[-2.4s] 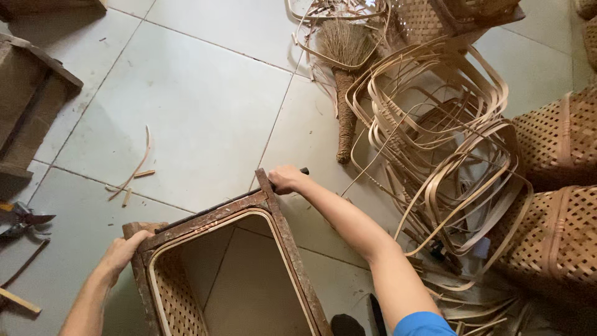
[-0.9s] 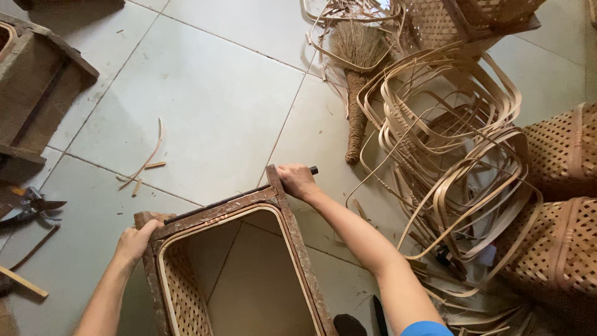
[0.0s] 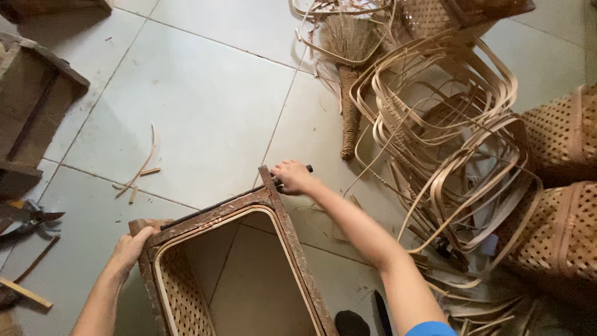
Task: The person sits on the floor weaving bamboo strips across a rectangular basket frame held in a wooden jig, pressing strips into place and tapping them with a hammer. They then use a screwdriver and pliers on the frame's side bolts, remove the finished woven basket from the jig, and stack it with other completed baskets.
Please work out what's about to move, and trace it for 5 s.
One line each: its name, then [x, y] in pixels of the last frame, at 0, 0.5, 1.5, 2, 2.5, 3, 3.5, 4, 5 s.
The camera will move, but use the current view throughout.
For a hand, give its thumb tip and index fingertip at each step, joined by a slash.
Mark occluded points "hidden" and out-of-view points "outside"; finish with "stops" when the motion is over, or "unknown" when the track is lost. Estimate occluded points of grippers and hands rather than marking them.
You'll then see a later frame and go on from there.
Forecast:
wooden jig with woven basket: [238, 278] [234, 282] [234, 284] [235, 282] [243, 283] [239, 298] [212, 247] [200, 235] [204, 235]
black-handled socket screwdriver: [294, 175] [291, 176] [291, 176] [290, 175] [325, 180] outside [329, 270] [326, 298] [332, 297]
left hand: [159, 226]/[160, 236] [155, 226]/[156, 240] [154, 226]/[157, 238] [158, 225]/[161, 236] [158, 225]/[161, 237] outside [178, 332]/[160, 312] outside outside
right hand: [270, 183]/[269, 175] [268, 181]/[270, 176] [274, 178]/[267, 170] [268, 176]/[270, 177] [315, 185]/[313, 183] outside/[332, 304] [317, 291]/[310, 266] [320, 309]/[317, 294] [324, 294]/[318, 279]

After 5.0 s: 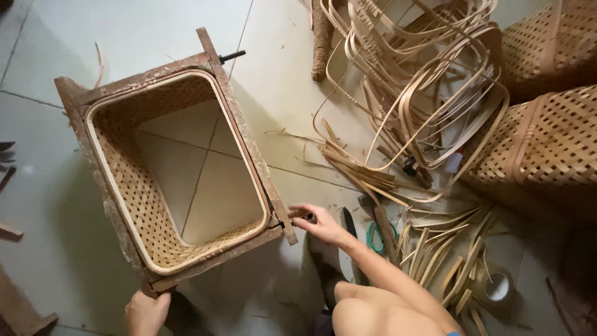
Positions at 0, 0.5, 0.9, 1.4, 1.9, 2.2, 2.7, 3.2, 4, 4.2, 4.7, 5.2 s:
wooden jig with woven basket: [177, 170] [189, 170] [201, 166] [214, 180] [198, 206] [198, 206] [196, 207] [199, 204] stops
black-handled socket screwdriver: [306, 218] [332, 209] [337, 226] [341, 225] [329, 220] [323, 219] [283, 107] [251, 89] [252, 91] [250, 91] [253, 88] [250, 96]
left hand: [169, 289]/[153, 290] [177, 285]/[167, 283] [195, 284]/[188, 278] [207, 297]/[194, 277] [147, 300]/[124, 262] [92, 194]/[72, 168] [108, 131]/[112, 138] [104, 141]/[111, 154] [106, 142]/[113, 157] [105, 141]/[114, 155] [105, 144]/[109, 163] [110, 145]/[121, 159]
right hand: [298, 216]/[293, 204] [325, 215]/[323, 191] [299, 231]/[295, 204] [313, 238]/[309, 214] [336, 229]/[333, 208] [325, 228]/[325, 214] [274, 113]/[272, 99] [237, 106]/[236, 101] [234, 110]/[229, 95] [235, 108]/[241, 102] [222, 74]/[221, 73] [238, 106]/[241, 104]

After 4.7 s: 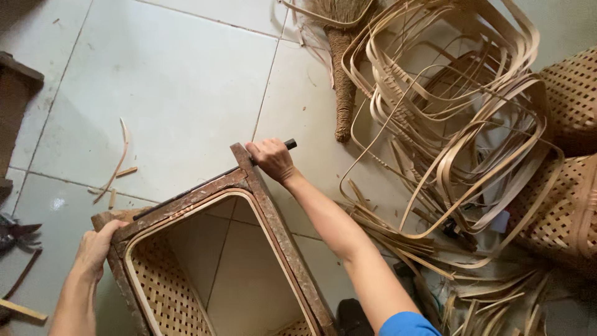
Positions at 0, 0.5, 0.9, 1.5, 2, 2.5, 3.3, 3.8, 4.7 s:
left hand: [128, 215]/[132, 233] [134, 215]/[144, 226] [131, 217]/[133, 235] [131, 219]/[138, 230] [125, 220]/[131, 227] [125, 222]/[128, 235] [133, 218]/[141, 227] [133, 218]/[136, 232] [134, 215]/[142, 225]
right hand: [242, 140]/[242, 139] [259, 166]/[262, 163] [246, 142]/[247, 142] [257, 163]/[257, 155] [261, 168]/[258, 164] [259, 175]/[255, 160] [262, 175]/[260, 160] [251, 140]/[261, 144] [262, 161]/[255, 151]

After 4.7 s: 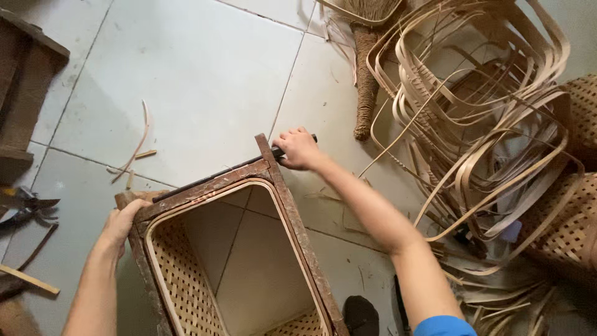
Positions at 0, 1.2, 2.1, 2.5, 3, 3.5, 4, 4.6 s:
wooden jig with woven basket: [238, 263] [249, 273] [244, 300] [237, 298] [237, 282] [235, 282] [237, 288] [252, 282]
black-handled socket screwdriver: [295, 146] [256, 182] [256, 182] [274, 174] [283, 168] [283, 164] [283, 167] [289, 161]
left hand: [149, 198]/[155, 208] [182, 178]/[180, 189] [175, 211]/[176, 219] [156, 222]/[162, 226] [149, 237]/[156, 250] [148, 241]/[157, 246] [150, 239]/[155, 249] [183, 210]/[182, 221]
right hand: [278, 153]/[272, 144] [301, 188]/[305, 157] [293, 209]/[295, 176] [288, 167]/[276, 143] [266, 156]/[276, 158] [271, 176]/[274, 174] [262, 163]/[260, 161] [295, 139]/[282, 125]

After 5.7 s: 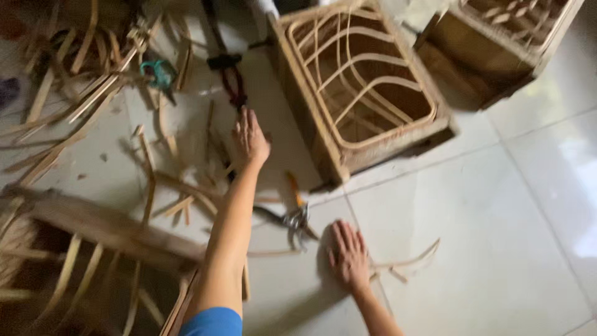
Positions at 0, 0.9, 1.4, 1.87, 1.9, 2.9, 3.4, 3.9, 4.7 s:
red-handled pliers: [236, 91] [255, 148] [382, 246] outside outside [405, 333] [397, 323] [396, 324] [379, 308]
left hand: [264, 134]/[247, 104] [265, 146]/[259, 148] [361, 226]/[356, 209] outside outside [404, 278]/[388, 274] [387, 270]/[379, 267] [382, 265]/[376, 270] [360, 249]/[357, 256]
right hand: [328, 248]/[335, 222] [328, 254]/[336, 226] [366, 233]/[352, 214] [431, 296]/[426, 288] [430, 297]/[426, 289] [430, 329]/[429, 310] outside outside outside

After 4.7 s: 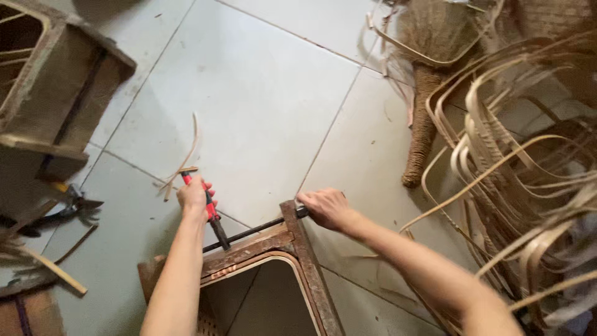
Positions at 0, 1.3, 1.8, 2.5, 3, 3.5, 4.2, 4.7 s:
black-handled socket screwdriver: [320, 204] [319, 204] [319, 204] [321, 207] [339, 194] [347, 185] [347, 191] [332, 201]
red-handled pliers: [206, 207] [206, 206] [206, 206] [207, 204] [216, 206] [222, 201] [101, 216] [66, 217]
left hand: [201, 176]/[207, 182] [201, 175]/[207, 180] [202, 174]/[208, 180] [201, 170]/[203, 173] [199, 175]/[206, 172] [206, 166]/[203, 156] [37, 226]/[74, 216] [183, 212]/[158, 205]
right hand: [309, 207]/[305, 199] [310, 193]/[315, 194] [310, 201]/[315, 199] [309, 208]/[301, 196] [333, 194]/[330, 187] [340, 184]/[335, 184] [341, 201]/[335, 185] [341, 221]/[334, 213]

